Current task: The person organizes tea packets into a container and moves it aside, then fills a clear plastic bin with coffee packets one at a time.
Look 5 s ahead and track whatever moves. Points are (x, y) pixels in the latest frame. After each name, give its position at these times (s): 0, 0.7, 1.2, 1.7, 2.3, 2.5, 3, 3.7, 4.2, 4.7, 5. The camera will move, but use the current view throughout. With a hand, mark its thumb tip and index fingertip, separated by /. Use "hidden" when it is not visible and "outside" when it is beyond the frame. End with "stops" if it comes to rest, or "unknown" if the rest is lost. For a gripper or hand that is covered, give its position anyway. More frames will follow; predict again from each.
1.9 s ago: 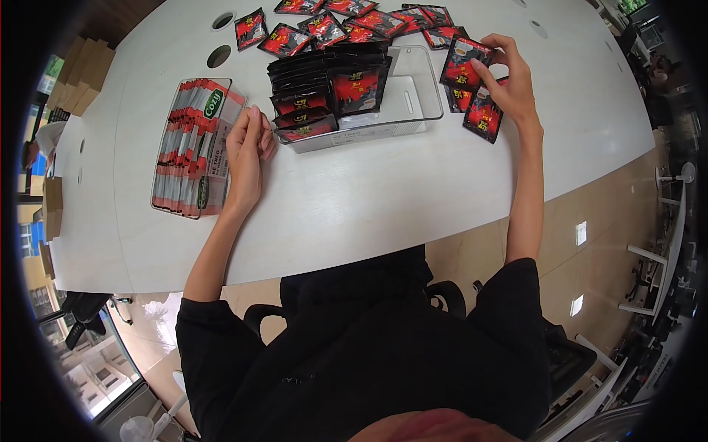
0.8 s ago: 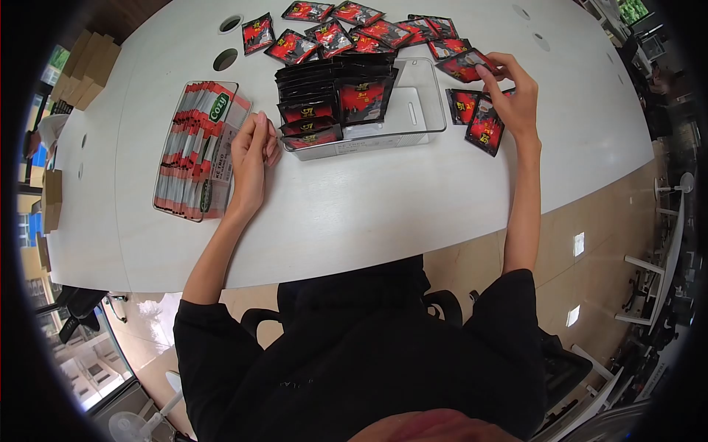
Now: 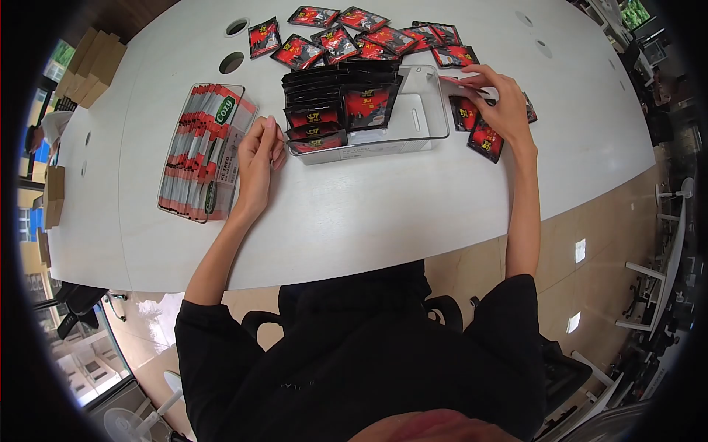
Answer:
red and black coffee packet: (460, 83) (474, 72) (506, 94) (390, 211) (339, 244) (346, 243) (375, 221) (391, 93) (371, 93) (362, 119) (362, 119)
red and black coffee packet: (486, 138) (486, 138) (486, 138) (486, 138) (486, 138) (486, 138) (486, 138) (486, 138) (486, 138) (487, 134) (468, 153)
left hand: (268, 116)/(278, 141) (271, 118)/(277, 139) (276, 120)/(284, 139) (314, 201)/(304, 205) (319, 248)/(313, 242) (328, 234)/(324, 232) (351, 237)/(346, 228) (361, 99)/(350, 91) (355, 93)/(341, 76) (408, 223)/(401, 217) (387, 232)/(379, 230)
right hand: (469, 96)/(465, 77) (480, 71)/(491, 59) (502, 103)/(514, 104) (394, 220)/(411, 209) (363, 246)/(366, 237) (359, 252)/(361, 235) (383, 225)/(390, 221) (427, 90)/(437, 90) (400, 97)/(404, 83) (490, 135)/(503, 118) (458, 178)/(454, 161)

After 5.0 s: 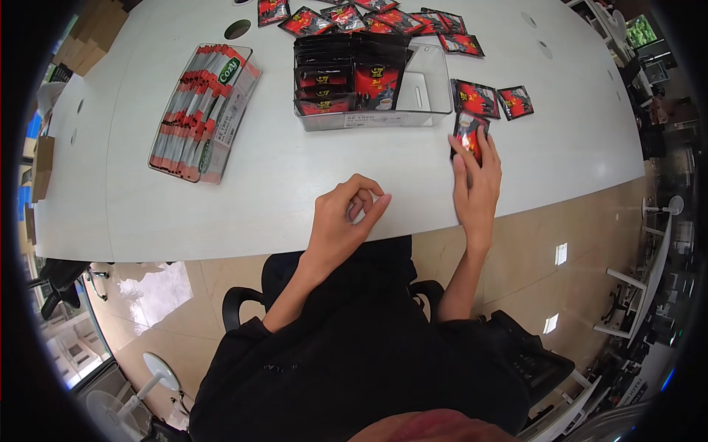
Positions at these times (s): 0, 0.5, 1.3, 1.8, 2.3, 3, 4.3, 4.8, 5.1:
red and black coffee packet: (468, 135) (404, 198) (413, 100) (388, 80) (380, 87) (380, 87) hidden hidden hidden
red and black coffee packet: (476, 98) (476, 98) (476, 98) (476, 98) (474, 97) (409, 197) (377, 93) stops
red and black coffee packet: (514, 102) (514, 102) (514, 102) (514, 102) (514, 102) (514, 102) (511, 106) (417, 177) (406, 182)
left hand: (384, 204)/(377, 201) (398, 207)/(389, 155) (356, 118)/(351, 106) (357, 83)/(350, 69) (391, 211)/(386, 191) (401, 211)/(380, 174) (388, 205)/(382, 192) (392, 205)/(392, 184) (388, 200)/(379, 174)
right hand: (457, 157)/(453, 140) (402, 212)/(412, 178) (419, 118)/(429, 106) (405, 86)/(414, 71) (471, 119)/(476, 103) (418, 208)/(440, 171) (488, 130)/(499, 113) (431, 186)/(441, 164) (403, 196)/(421, 163)

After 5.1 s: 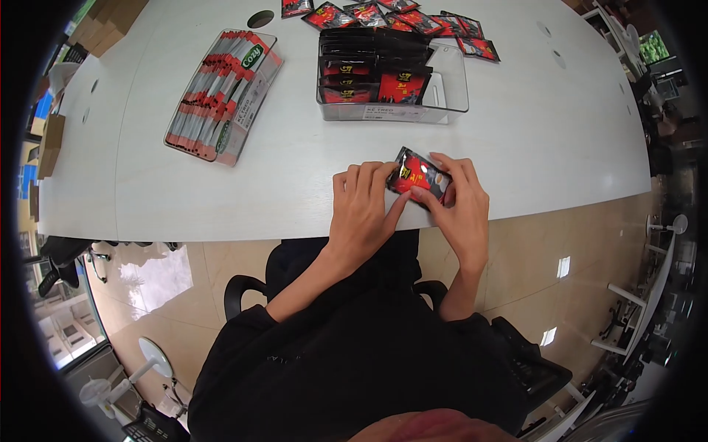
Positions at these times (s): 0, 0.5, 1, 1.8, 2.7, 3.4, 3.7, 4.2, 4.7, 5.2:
red and black coffee packet: (419, 177) (442, 154) (426, 92) (426, 92) (426, 92) (426, 92) (426, 92) (426, 92) hidden hidden
red and black coffee packet: (478, 49) (478, 49) (478, 49) (474, 75) (520, 91) (501, 100) (496, 136) (411, 179) (421, 89) (416, 88)
left hand: (402, 193)/(395, 166) (403, 166)/(397, 155) (375, 123)/(368, 97) (405, 198)/(402, 194) (408, 198)/(405, 193) (406, 199)/(404, 193) (406, 201)/(405, 188) (390, 184)/(389, 174) (415, 116)/(413, 67) (391, 179)/(379, 145)
right hand: (416, 189)/(435, 159) (432, 160)/(454, 154) (448, 103)/(465, 84) (492, 75)/(497, 64) (528, 86)/(546, 73) (506, 99)/(511, 90) (504, 140)/(510, 137) (414, 180)/(414, 169) (444, 103)/(460, 78) (424, 97)/(452, 63)

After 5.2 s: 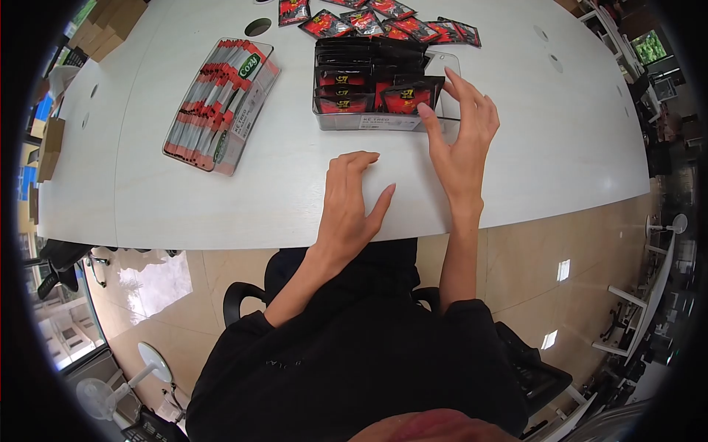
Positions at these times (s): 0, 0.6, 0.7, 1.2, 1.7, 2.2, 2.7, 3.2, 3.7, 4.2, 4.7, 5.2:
red and black coffee packet: (412, 97) (405, 98) (407, 97) (413, 93) (386, 102) (396, 102) stops
red and black coffee packet: (445, 32) (445, 32) (445, 32) (445, 32) (445, 32) (445, 32) (441, 32) (456, 50) (502, 150) (398, 159) (378, 180) (427, 159)
red and black coffee packet: (468, 33) (468, 33) (468, 33) (468, 33) (468, 33) (468, 33) (467, 34) (491, 100) (508, 180) (387, 195) (381, 162) (371, 175)
left hand: (388, 188)/(375, 155) (393, 196)/(391, 172) (393, 196)/(391, 173) (392, 197)/(390, 175) (394, 197)/(391, 174) (393, 197)/(391, 175) (394, 199)/(393, 175) (394, 200)/(392, 176) (394, 199)/(393, 178) (389, 193)/(376, 172) (370, 191)/(359, 159) (368, 184)/(347, 164)
right hand: (419, 106)/(447, 72) (411, 91)/(418, 82) (417, 92)/(425, 80) (419, 89)/(426, 73) (383, 111)/(376, 70) (480, 33)/(451, 22) (448, 44)/(448, 34) (456, 60)/(476, 51) (501, 161)/(513, 141) (427, 178)/(426, 148) (385, 186)/(416, 138) (430, 167)/(433, 158)

